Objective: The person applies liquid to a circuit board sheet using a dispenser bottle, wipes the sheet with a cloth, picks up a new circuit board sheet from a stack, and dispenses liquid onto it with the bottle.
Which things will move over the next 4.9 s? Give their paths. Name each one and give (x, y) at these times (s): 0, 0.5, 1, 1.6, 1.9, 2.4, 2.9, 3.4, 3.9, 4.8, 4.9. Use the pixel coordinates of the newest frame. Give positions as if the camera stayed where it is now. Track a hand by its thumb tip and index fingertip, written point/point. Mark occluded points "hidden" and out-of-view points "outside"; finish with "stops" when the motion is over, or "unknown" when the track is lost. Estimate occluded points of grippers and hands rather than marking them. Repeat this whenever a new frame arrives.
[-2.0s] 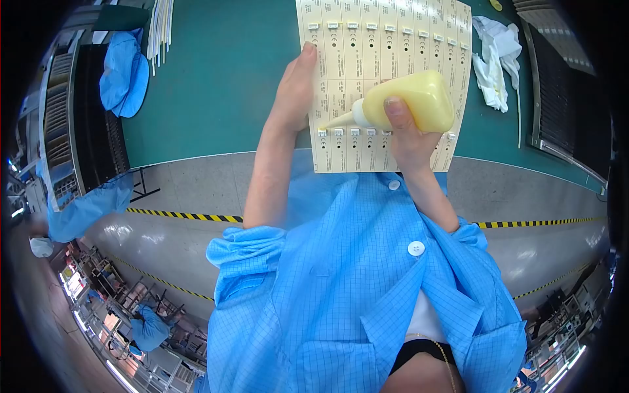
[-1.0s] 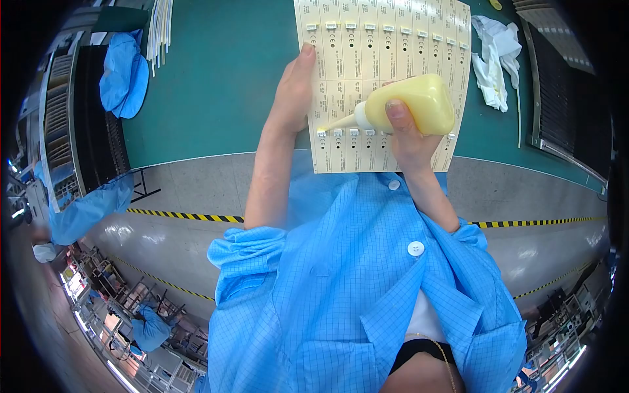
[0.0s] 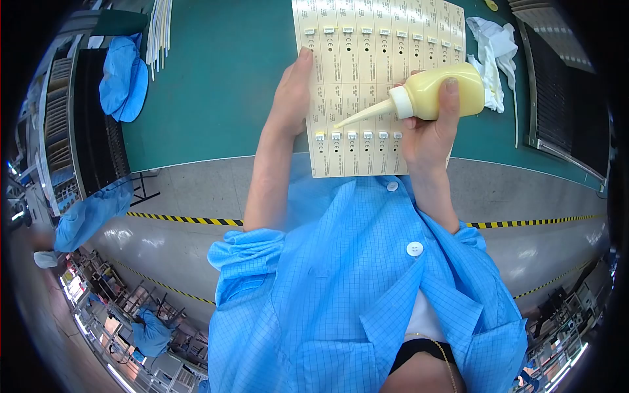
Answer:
yellow dispenser bottle: (437, 93) (423, 102) (416, 104) (414, 104) (416, 104) (421, 106) (428, 109) (445, 106) (435, 109) (438, 113) (440, 114)
right hand: (447, 82)/(429, 76) (413, 95)/(413, 84) (398, 100)/(405, 90) (397, 101)/(404, 87) (399, 101)/(405, 89) (405, 103)/(410, 92) (417, 100)/(416, 98) (448, 95)/(434, 97) (425, 100)/(422, 99) (425, 106)/(425, 102) (428, 106)/(426, 103)

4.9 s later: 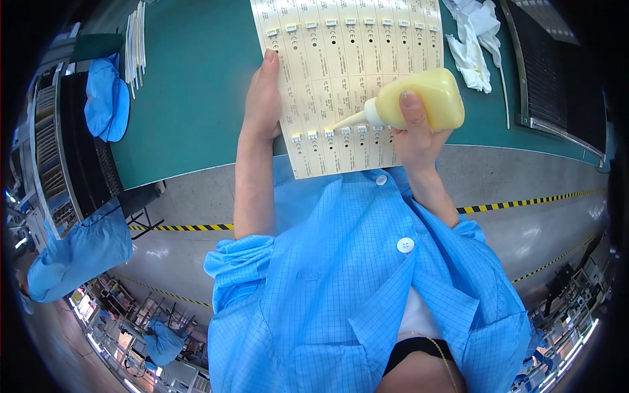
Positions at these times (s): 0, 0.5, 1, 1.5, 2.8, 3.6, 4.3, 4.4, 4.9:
yellow dispenser bottle: (417, 101) (426, 100) (437, 101) (429, 98) (437, 101) (451, 102) stops
right hand: (401, 93)/(400, 91) (421, 90)/(417, 88) (437, 92)/(428, 84) (422, 89)/(417, 87) (432, 91)/(426, 90) (448, 91)/(444, 88) (445, 88)/(436, 92) stops

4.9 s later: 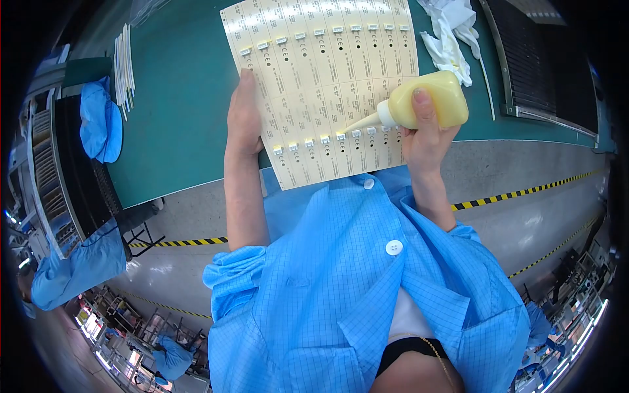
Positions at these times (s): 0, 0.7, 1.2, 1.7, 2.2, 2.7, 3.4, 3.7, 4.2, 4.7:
yellow dispenser bottle: (424, 102) (445, 92) (439, 99) (434, 99) (436, 99) (438, 100) (452, 99) stops
right hand: (418, 89)/(411, 94) (459, 80)/(435, 78) (440, 88)/(434, 82) (431, 87)/(426, 86) (434, 87)/(427, 85) (436, 88)/(430, 86) (461, 84)/(448, 85) (458, 86)/(446, 91) stops

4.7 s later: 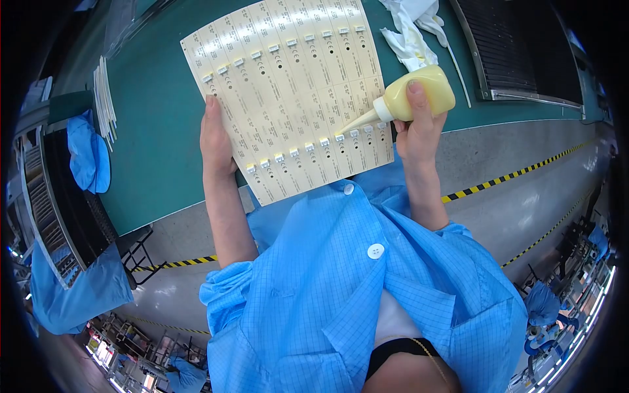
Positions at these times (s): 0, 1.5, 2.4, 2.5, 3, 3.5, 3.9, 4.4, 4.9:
yellow dispenser bottle: (415, 96) (431, 97) (426, 96) (428, 96) (432, 96) (448, 96) (444, 99) stops
right hand: (416, 82)/(405, 87) (438, 82)/(428, 84) (428, 84)/(424, 81) (429, 85)/(426, 80) (433, 85)/(430, 80) (457, 87)/(441, 82) (450, 88)/(441, 86) (445, 88)/(437, 86) (444, 87)/(436, 85)

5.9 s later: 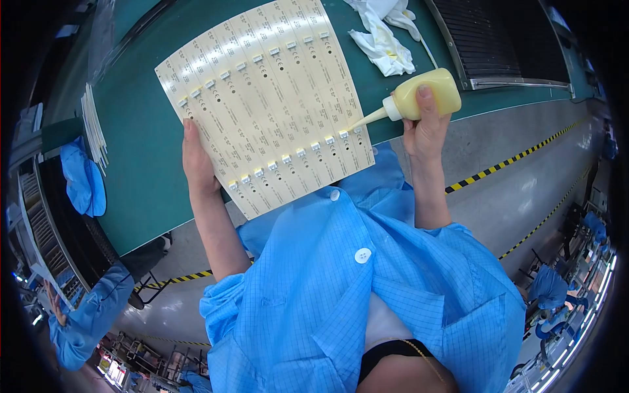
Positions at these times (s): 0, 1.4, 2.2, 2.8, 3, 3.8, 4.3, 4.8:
cream circuit board sheet: (263, 104) hidden (265, 102) (265, 102) (265, 102) (255, 96) (250, 101) (258, 103)
yellow dispenser bottle: (422, 97) hidden (431, 94) (431, 94) (430, 95) (482, 75) (444, 62) (407, 77)

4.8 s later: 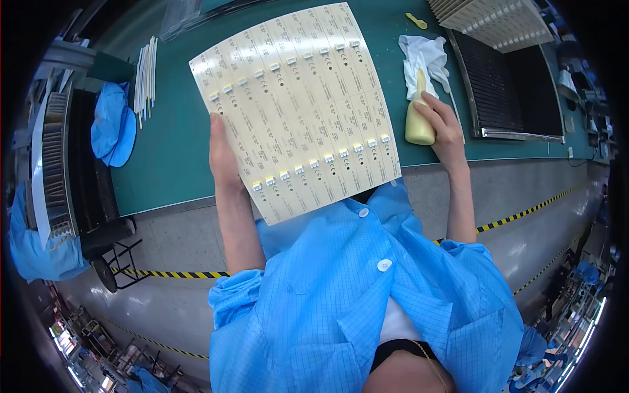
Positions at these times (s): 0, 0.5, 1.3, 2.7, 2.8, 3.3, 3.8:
cream circuit board sheet: (298, 110) (290, 122) (284, 131) (280, 114) (279, 112) (279, 115) (286, 116)
white glove: (427, 54) (427, 54) (427, 54) (404, 4) outside (391, 14) (386, 27)
thin glue-tipped stick: (453, 101) (453, 101) (453, 101) (453, 101) (453, 101) (453, 101) (412, 56)
left hand: (214, 118)/(240, 97) (215, 119)/(249, 108) (209, 124)/(247, 111) (218, 91)/(248, 93) (220, 90)/(249, 94) (221, 91)/(250, 94) (225, 91)/(219, 113)
right hand: (429, 122)/(420, 103) (439, 114)/(430, 97) (407, 127)/(405, 112) outside outside outside (417, 66)/(423, 64)

